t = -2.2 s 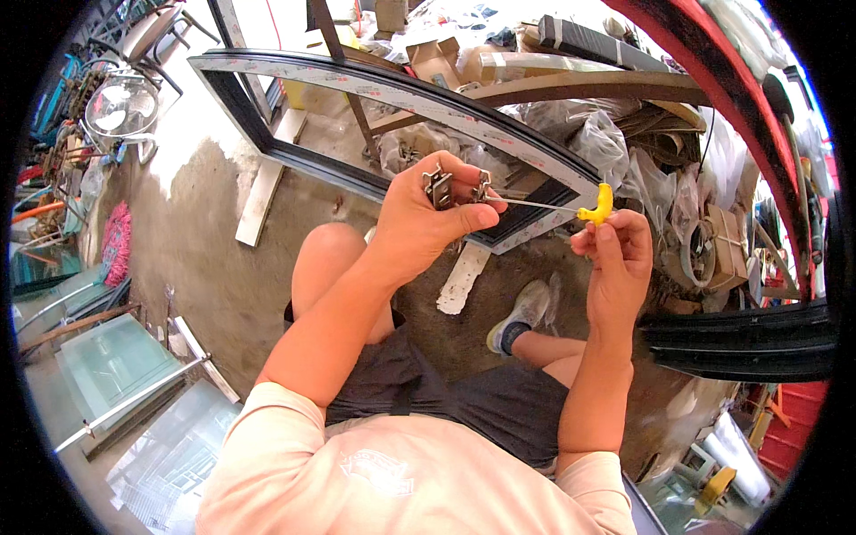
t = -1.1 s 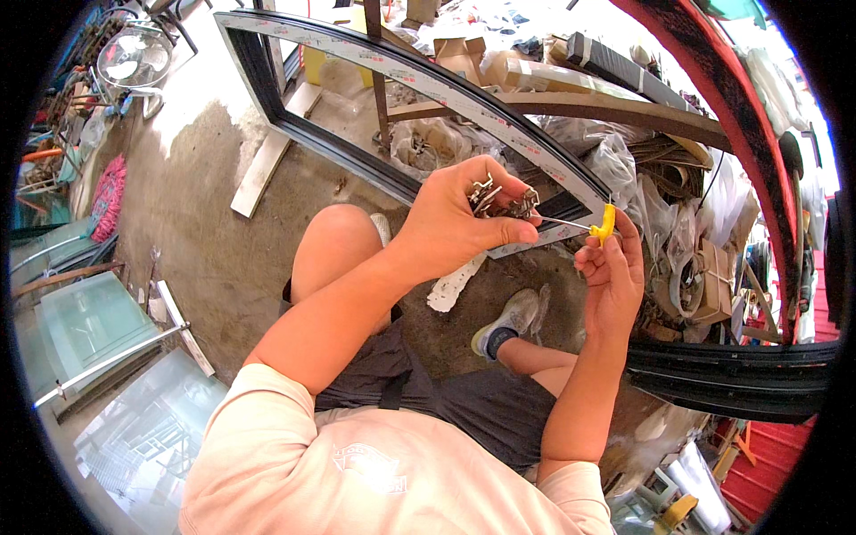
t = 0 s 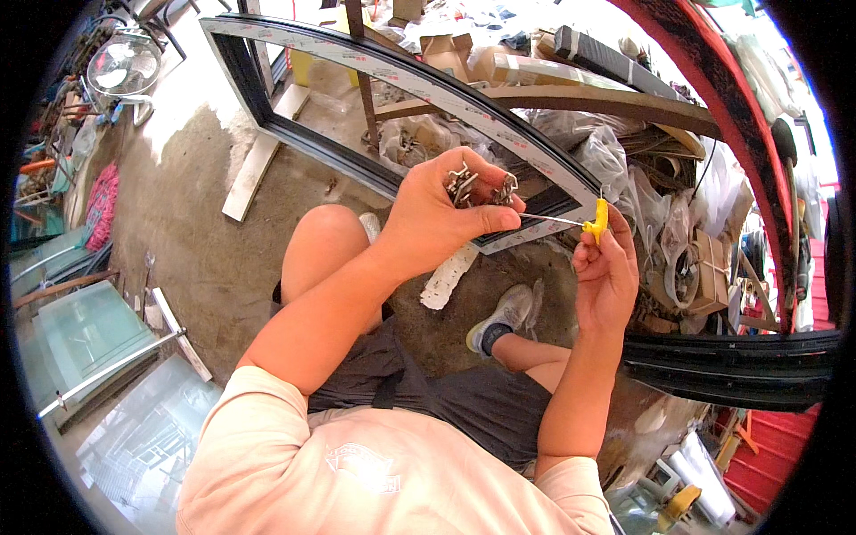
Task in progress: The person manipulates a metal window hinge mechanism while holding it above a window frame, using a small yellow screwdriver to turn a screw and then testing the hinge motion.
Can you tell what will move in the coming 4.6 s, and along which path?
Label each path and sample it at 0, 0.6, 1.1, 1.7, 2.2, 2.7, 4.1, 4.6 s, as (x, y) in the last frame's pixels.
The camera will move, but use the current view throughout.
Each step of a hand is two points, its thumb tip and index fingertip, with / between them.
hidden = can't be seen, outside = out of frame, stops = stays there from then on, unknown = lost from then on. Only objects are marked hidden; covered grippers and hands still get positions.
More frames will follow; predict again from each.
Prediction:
metal window hinge: (504, 193) (496, 188) (495, 193) (498, 193) (501, 194) (512, 207) (521, 224) (519, 222)
metal window hinge: (460, 186) (452, 180) (454, 182) (453, 183) (457, 186) (470, 199) (478, 216) (477, 213)
left hand: (515, 218)/(500, 184) (506, 208)/(496, 176) (506, 210)/(497, 178) (507, 215)/(498, 182) (511, 219)/(500, 187) (515, 232)/(507, 198) (522, 256)/(521, 191) (521, 253)/(518, 196)
right hand: (612, 231)/(607, 206) (613, 236)/(616, 212) (610, 239)/(614, 216) (607, 239)/(616, 206) (603, 227)/(600, 204) (612, 226)/(586, 222) (612, 241)/(606, 211) (607, 241)/(609, 209)

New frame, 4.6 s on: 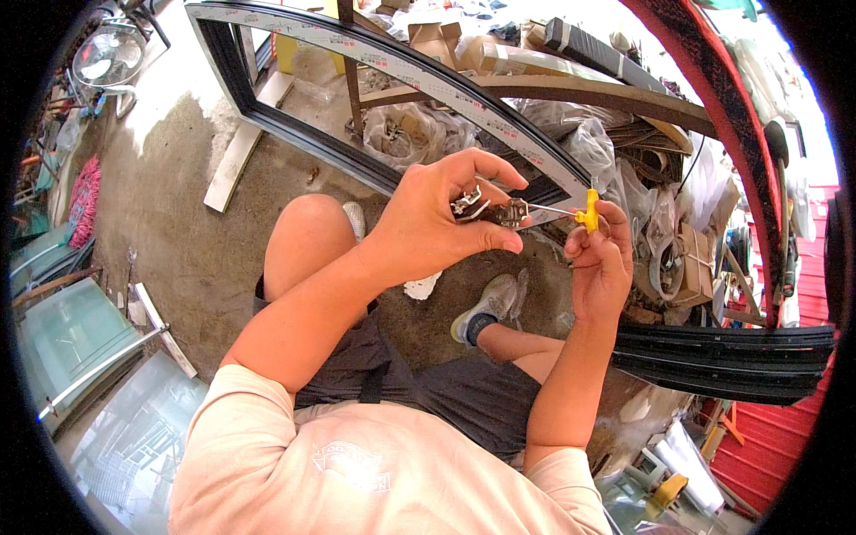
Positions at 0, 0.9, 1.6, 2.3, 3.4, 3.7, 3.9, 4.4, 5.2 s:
yellow T-handle screwdriver: (576, 215) (585, 215) (718, 142) (737, 68) (701, 208) (761, 96) (729, 81) (748, 80) (748, 80)
metal window hinge: (511, 213) (509, 211) (495, 193) (486, 168) (464, 200) (473, 202) (454, 198) (449, 223) outside
metal window hinge: (468, 203) (464, 202) (459, 186) (449, 164) (437, 153) (447, 151) (424, 145) (401, 128) (425, 189)
left hand: (512, 244)/(511, 186) (511, 244)/(509, 189) (504, 218)/(500, 176) (496, 191)/(491, 155) (487, 165)/(475, 141) (494, 163)/(483, 140) (469, 150)/(464, 132) (419, 119)/(447, 111) (431, 115)/(447, 114)
right hand: (597, 233)/(600, 201) (608, 236)/(609, 201) (730, 186)/(751, 163) (752, 85)/(748, 68) (734, 218)/(739, 187) (789, 118)/(789, 113) (755, 90)/(761, 102) (491, 227)/(532, 182) outside

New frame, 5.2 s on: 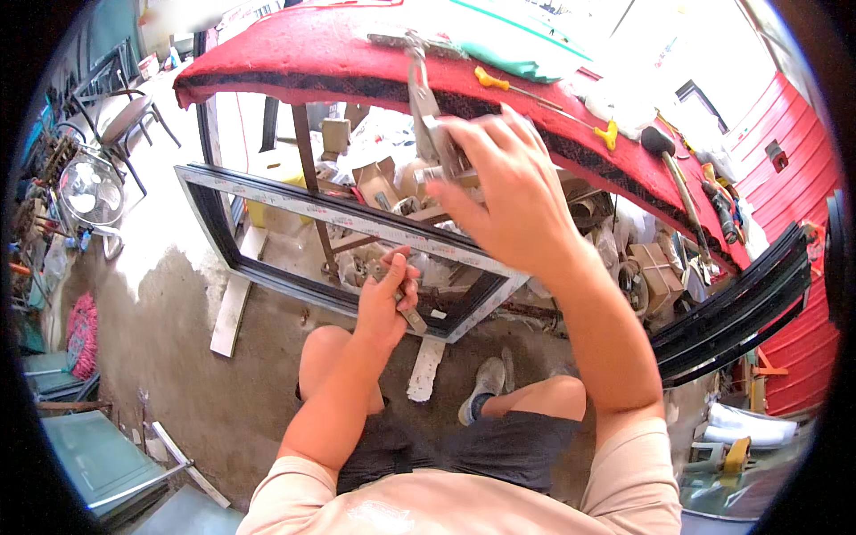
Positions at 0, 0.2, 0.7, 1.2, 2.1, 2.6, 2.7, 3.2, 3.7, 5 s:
metal window hinge: (428, 120) (361, 46) (352, 43) hidden hidden hidden hidden hidden hidden hidden
metal window hinge: (405, 308) (417, 315) (418, 306) (414, 295) (465, 295) (461, 299) (461, 300) (476, 332) (468, 339) (485, 333)
left hand: (396, 257)/(405, 252) (419, 267)/(425, 263) (405, 254)/(420, 257) (376, 249)/(415, 248) (466, 283)/(465, 272) (465, 287)/(463, 274) (464, 288)/(464, 274) (488, 321)/(480, 303) (479, 305)/(474, 312) (435, 272)/(449, 278)
right hand: (439, 189)/(450, 132) (358, 75)/(381, 48) (361, 68)/(381, 43) (438, 324)/(442, 306) (484, 319)/(471, 319) (476, 322)/(465, 325) (476, 324)/(467, 326) (494, 313)/(491, 311) (488, 315)/(488, 315) (543, 302)/(539, 313)

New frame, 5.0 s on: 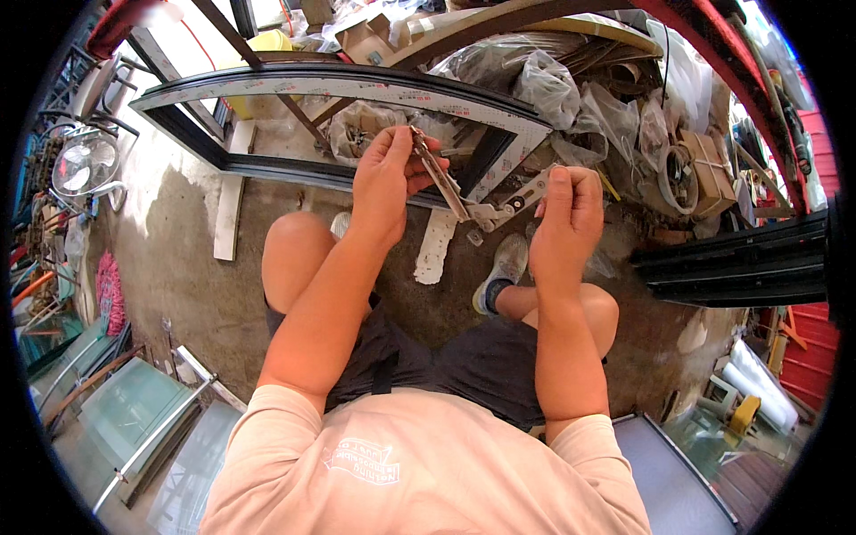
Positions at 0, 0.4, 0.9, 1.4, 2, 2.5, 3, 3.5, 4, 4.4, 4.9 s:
yellow T-handle screwdriver: outside outside outside outside outside outside outside outside (557, 158) (520, 181) (507, 193)
metal window hinge: (471, 211) (490, 218) (482, 208) (451, 199) (415, 211) (412, 215) (398, 206) (400, 208) (377, 163) (388, 182) (378, 197)
left hand: (398, 129)/(421, 135) (425, 138)/(446, 127) (417, 139)/(436, 127) (388, 126)/(413, 115) (382, 123)/(418, 107) (374, 129)/(405, 132) (386, 129)/(413, 127) (401, 132)/(426, 130) (407, 155)/(416, 148) (449, 191)/(429, 162) (441, 202)/(423, 172)
right hand: (558, 171)/(552, 187) (592, 168)/(576, 184) (588, 166)/(569, 173) (531, 235)/(530, 221) (410, 319)/(437, 283) (401, 319)/(432, 282) (556, 71)/(583, 64) outside (601, 160)/(594, 159) (556, 173)/(546, 175) (539, 180)/(530, 182)

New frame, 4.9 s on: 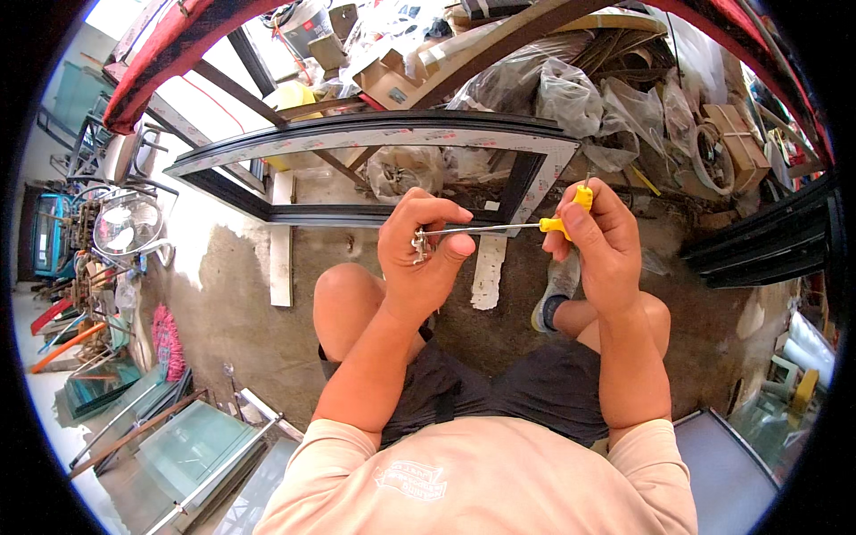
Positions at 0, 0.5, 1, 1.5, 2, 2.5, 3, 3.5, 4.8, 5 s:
metal window hinge: (420, 246) (409, 241) (418, 243) (420, 241) (419, 241) (415, 236) (413, 236) (413, 237) (409, 223) (409, 222)
left hand: (480, 244)/(459, 215) (467, 238)/(452, 209) (474, 241)/(458, 214) (475, 243)/(459, 211) (472, 244)/(458, 213) (468, 239)/(458, 209) (468, 239)/(459, 208) (468, 240)/(458, 209) (435, 224)/(445, 204) (437, 225)/(447, 204)
right hand: (571, 205)/(563, 208) (556, 217)/(539, 214) (572, 212)/(541, 213) (585, 206)/(544, 213) (578, 213)/(542, 217) (548, 246)/(538, 237) (551, 253)/(535, 246) (552, 240)/(533, 211) (550, 258)/(544, 186) (547, 257)/(532, 228)

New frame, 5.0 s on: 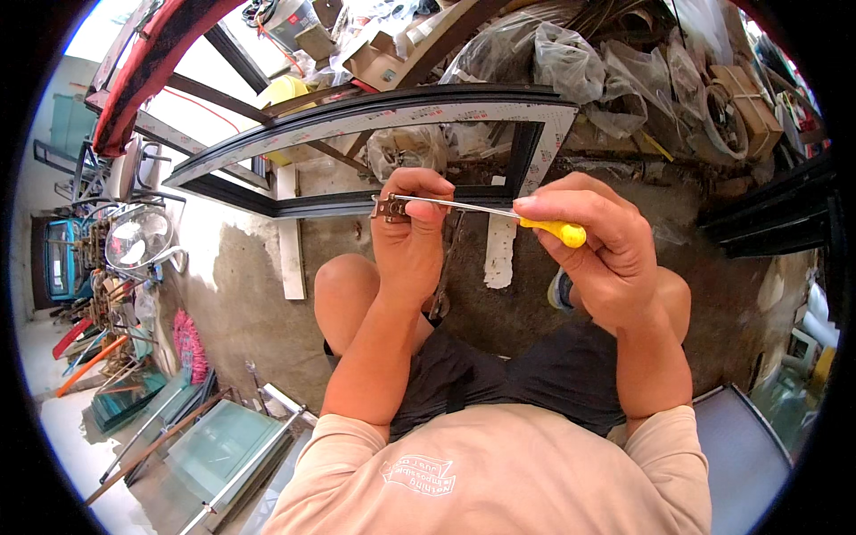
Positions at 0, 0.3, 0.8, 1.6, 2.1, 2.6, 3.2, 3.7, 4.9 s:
yellow T-handle screwdriver: (522, 218) (525, 214) (525, 200) (528, 191) (519, 198) (531, 188) (533, 194) (530, 189) (545, 201)
metal window hinge: (393, 210) (395, 211) (389, 216) (397, 226) (395, 225) (408, 235) (401, 239) (403, 237) (398, 226)
left hand: (420, 211)/(436, 186) (422, 211)/(438, 187) (437, 207)/(434, 182) (449, 208)/(436, 190) (451, 210)/(429, 191) (465, 215)/(437, 197) (455, 220)/(434, 198) (456, 217)/(435, 197) (454, 211)/(430, 191)
right hand: (545, 238)/(522, 208) (554, 221)/(531, 185) (544, 219)/(539, 155) (570, 222)/(556, 186) (588, 201)/(546, 149) (565, 202)/(545, 155) (560, 206)/(543, 173) (567, 191)/(560, 173) (587, 190)/(577, 156)

